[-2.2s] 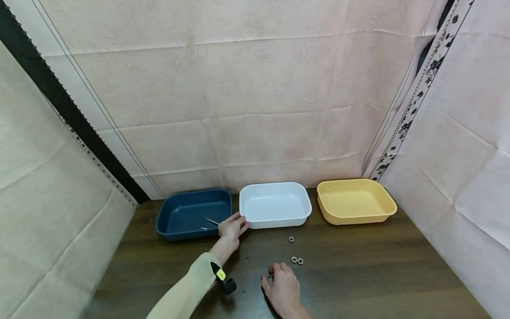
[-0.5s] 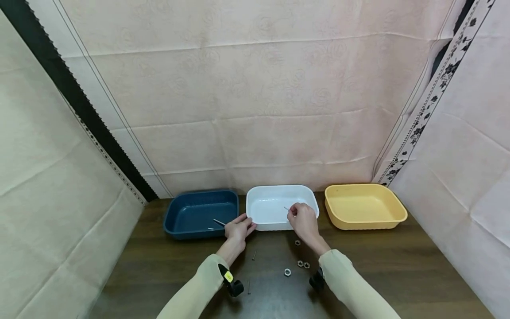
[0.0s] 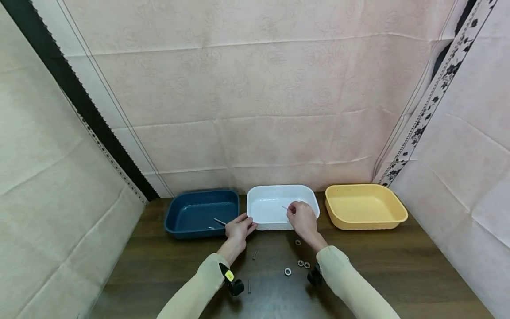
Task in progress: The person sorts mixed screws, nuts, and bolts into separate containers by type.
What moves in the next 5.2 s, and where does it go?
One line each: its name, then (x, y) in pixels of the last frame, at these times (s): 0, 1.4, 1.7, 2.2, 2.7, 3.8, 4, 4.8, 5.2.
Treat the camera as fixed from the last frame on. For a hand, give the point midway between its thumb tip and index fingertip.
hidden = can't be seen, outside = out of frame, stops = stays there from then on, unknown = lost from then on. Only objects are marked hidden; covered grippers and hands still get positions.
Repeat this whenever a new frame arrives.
small silver screw: (284, 208) (280, 222) stops
short dark screw: (255, 256) (255, 256) (255, 256) (255, 256) (255, 257) (271, 229) (274, 220) (280, 214) (281, 212)
right hand: (287, 210) (258, 249) (255, 252) (253, 254) (254, 256) (269, 230) (275, 222) (280, 216) (281, 214)

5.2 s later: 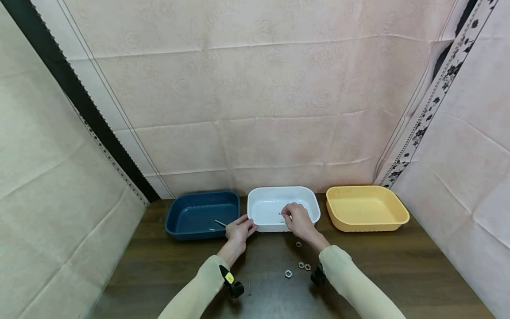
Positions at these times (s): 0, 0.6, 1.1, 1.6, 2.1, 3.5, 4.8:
long dark screw: (249, 289) (249, 289) (249, 289) (249, 289) (249, 289) (258, 277) (285, 208)
right hand: (281, 215) (277, 229) (261, 270) (248, 285) (243, 292) (258, 278) (285, 211)

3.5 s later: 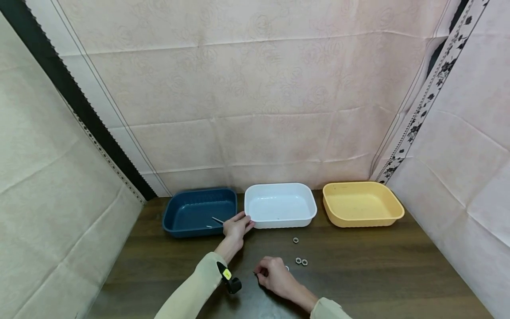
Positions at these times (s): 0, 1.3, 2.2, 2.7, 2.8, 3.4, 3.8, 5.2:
long dark screw: (256, 274) (282, 205) (281, 205) (289, 214) (289, 214) hidden hidden hidden
left hand: (247, 215) (247, 215) (246, 214) (246, 214) (246, 214) (243, 223) (255, 241) (279, 261)
right hand: (255, 275) (282, 208) (280, 204) (323, 196) (335, 195) (394, 205) (407, 215) (399, 214)

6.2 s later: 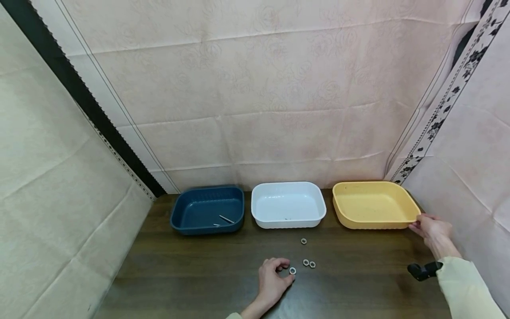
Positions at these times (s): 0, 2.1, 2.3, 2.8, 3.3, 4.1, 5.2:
large silver nut: (292, 270) (328, 222) (339, 217) (351, 215) hidden hidden hidden
left hand: (291, 269) (329, 223) (340, 218) (352, 216) (352, 214) (311, 227) (302, 256)

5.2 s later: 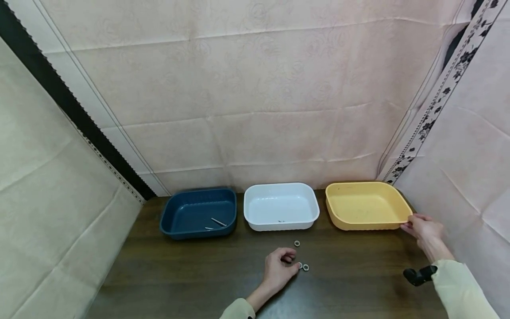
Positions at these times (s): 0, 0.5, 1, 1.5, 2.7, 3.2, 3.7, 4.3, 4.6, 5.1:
medium silver nut: (300, 265) (300, 265) (300, 265) (299, 266) (319, 227) (340, 215) (345, 209) (344, 208) hidden hidden
left hand: (296, 259) (299, 265) (301, 266) (300, 266) (321, 228) (341, 216) (346, 209) (345, 207) (346, 205) (332, 209)

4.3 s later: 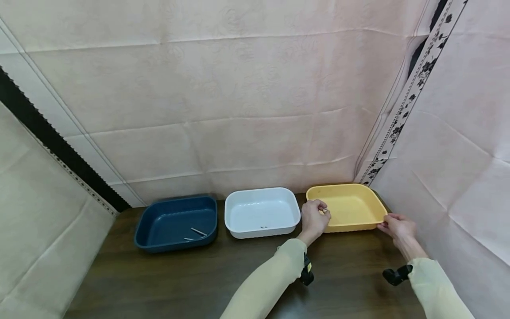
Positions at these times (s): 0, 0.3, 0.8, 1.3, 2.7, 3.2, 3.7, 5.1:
small silver nut: (280, 249) (280, 249) (280, 249) (280, 249) (280, 249) (279, 249) (281, 250) (313, 220)
left hand: (326, 210) (326, 207) (312, 212) (283, 231) (279, 248) (280, 250) (282, 250) (314, 221)

